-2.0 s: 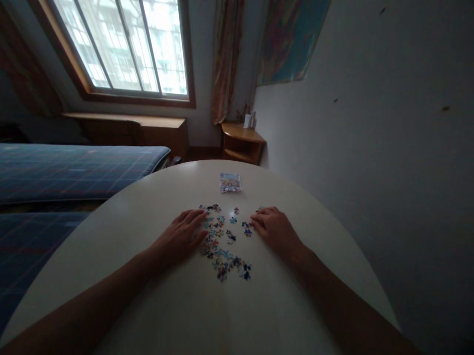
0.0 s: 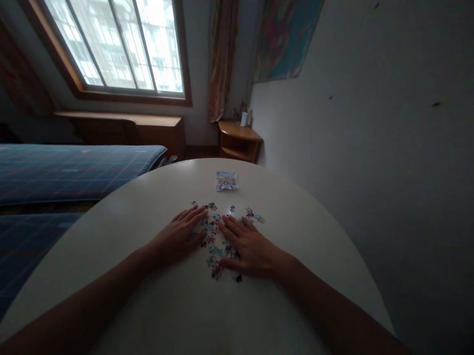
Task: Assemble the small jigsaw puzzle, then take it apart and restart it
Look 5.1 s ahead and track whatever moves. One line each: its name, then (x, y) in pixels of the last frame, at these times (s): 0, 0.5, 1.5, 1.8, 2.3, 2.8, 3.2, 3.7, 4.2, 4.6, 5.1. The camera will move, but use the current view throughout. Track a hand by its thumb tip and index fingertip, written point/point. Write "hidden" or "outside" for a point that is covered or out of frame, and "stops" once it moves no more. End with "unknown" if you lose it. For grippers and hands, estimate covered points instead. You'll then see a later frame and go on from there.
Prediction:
left hand: (205, 232)/(207, 213) (192, 220)/(189, 207) (189, 217)/(183, 206) (185, 218)/(181, 207) (181, 215)/(179, 206) (178, 210)/(176, 203) (182, 212)/(181, 213) (192, 224)/(192, 220) (186, 219)/(184, 222) (189, 222)/(190, 225) (206, 246)/(209, 216)
right hand: (218, 266)/(217, 225) (237, 236)/(243, 210) (254, 224)/(251, 208) (262, 221)/(257, 213) (260, 220)/(257, 221) (262, 223)/(254, 222) (260, 221)/(253, 221) (258, 216)/(252, 215) (256, 217)/(251, 215) (255, 219)/(250, 216) (238, 241)/(236, 214)

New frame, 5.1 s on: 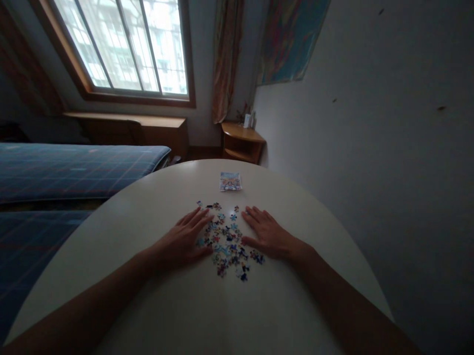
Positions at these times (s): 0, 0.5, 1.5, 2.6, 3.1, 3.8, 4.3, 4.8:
small colorful jigsaw puzzle pieces: (228, 242) (226, 241) (224, 235) (225, 233) (225, 232) (227, 231) (226, 228) (227, 216)
left hand: (210, 244)/(213, 216) (212, 251)/(222, 225) (217, 242)/(221, 217) (218, 242)/(221, 217) (218, 235)/(218, 211) (223, 256)/(221, 217) (224, 247)/(221, 216) (227, 229)/(226, 207)
right hand: (241, 240)/(240, 214) (229, 267)/(227, 225) (216, 258)/(222, 220) (218, 254)/(224, 220) (219, 254)/(222, 219) (234, 252)/(236, 214) (231, 252)/(229, 216) (227, 231)/(229, 205)

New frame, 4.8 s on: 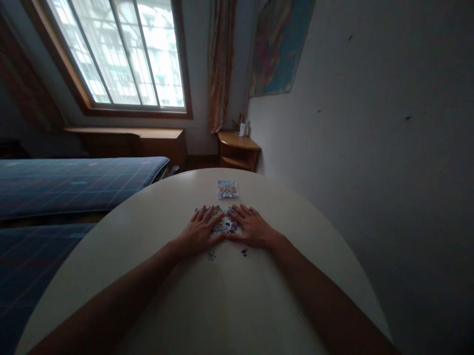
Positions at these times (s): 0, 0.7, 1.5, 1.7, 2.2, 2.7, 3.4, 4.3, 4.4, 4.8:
left hand: (226, 236)/(224, 214) (222, 239)/(223, 215) (227, 239)/(221, 211) (228, 240)/(221, 211) (226, 239)/(221, 213) (223, 232)/(220, 212) (220, 228)/(216, 211) (214, 223)/(211, 208) stops
right hand: (225, 237)/(227, 212) (233, 231)/(230, 216) (229, 235)/(229, 215) (230, 233)/(229, 215) (232, 228)/(230, 213) (230, 241)/(228, 215) (231, 234)/(226, 224) (230, 242)/(226, 230) (230, 241)/(226, 230) (230, 237)/(226, 228)

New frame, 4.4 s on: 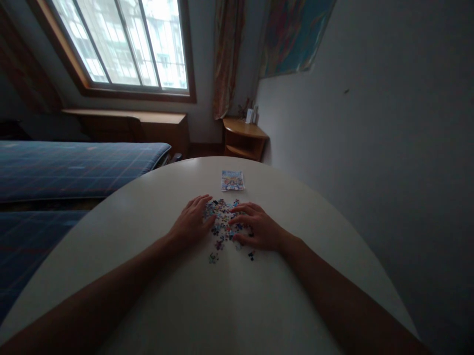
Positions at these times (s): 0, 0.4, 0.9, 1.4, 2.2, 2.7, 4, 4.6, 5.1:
left hand: (214, 216)/(212, 198) (213, 218)/(211, 198) (211, 219)/(210, 198) (209, 218)/(213, 200) (214, 225)/(215, 201) (213, 223)/(215, 201) (221, 231)/(224, 207) (222, 247)/(227, 208) (222, 245)/(227, 209)
right hand: (234, 238)/(229, 226) (234, 234)/(229, 224) (234, 233)/(229, 224) (233, 233)/(229, 224) (233, 236)/(227, 222) (229, 247)/(222, 218) (226, 232)/(228, 208) (232, 241)/(227, 212) (239, 239)/(228, 212)

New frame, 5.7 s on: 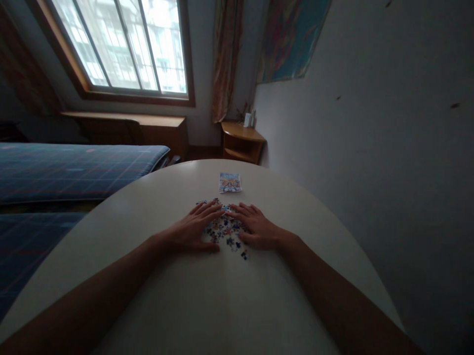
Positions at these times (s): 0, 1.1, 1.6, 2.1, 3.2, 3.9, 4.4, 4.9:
left hand: (219, 251)/(226, 211) (221, 240)/(224, 208) (216, 225)/(220, 206) (212, 219)/(217, 204) (230, 227)/(224, 228) (226, 229)/(230, 226) (227, 249)/(225, 246) (225, 255)/(225, 248)
right hand: (240, 238)/(226, 213) (240, 254)/(234, 213) (240, 236)/(236, 211) (239, 239)/(239, 234) (230, 226)/(230, 226) (230, 232)/(225, 214) (234, 248)/(225, 224) (239, 240)/(234, 234)

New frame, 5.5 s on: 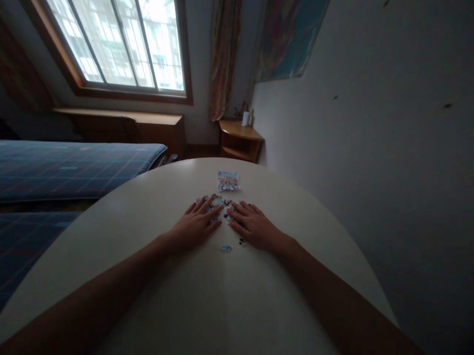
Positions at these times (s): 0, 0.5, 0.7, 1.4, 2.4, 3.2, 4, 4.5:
small colorful jigsaw puzzle pieces: (224, 211) (224, 210) (224, 208) (226, 208) (225, 205) (226, 203) (230, 203) (231, 203)
left hand: (219, 222)/(223, 206) (214, 214)/(216, 202) (216, 219)/(217, 202) (224, 240)/(223, 207) (216, 215)/(210, 197) (215, 205)/(213, 193) (223, 231)/(223, 203) (223, 231)/(223, 204)
right hand: (231, 226)/(225, 210) (229, 242)/(227, 210) (228, 243)/(227, 210) (234, 238)/(233, 204) (230, 227)/(223, 212) (239, 212)/(249, 193) (267, 197)/(262, 192) (269, 203)/(261, 192)

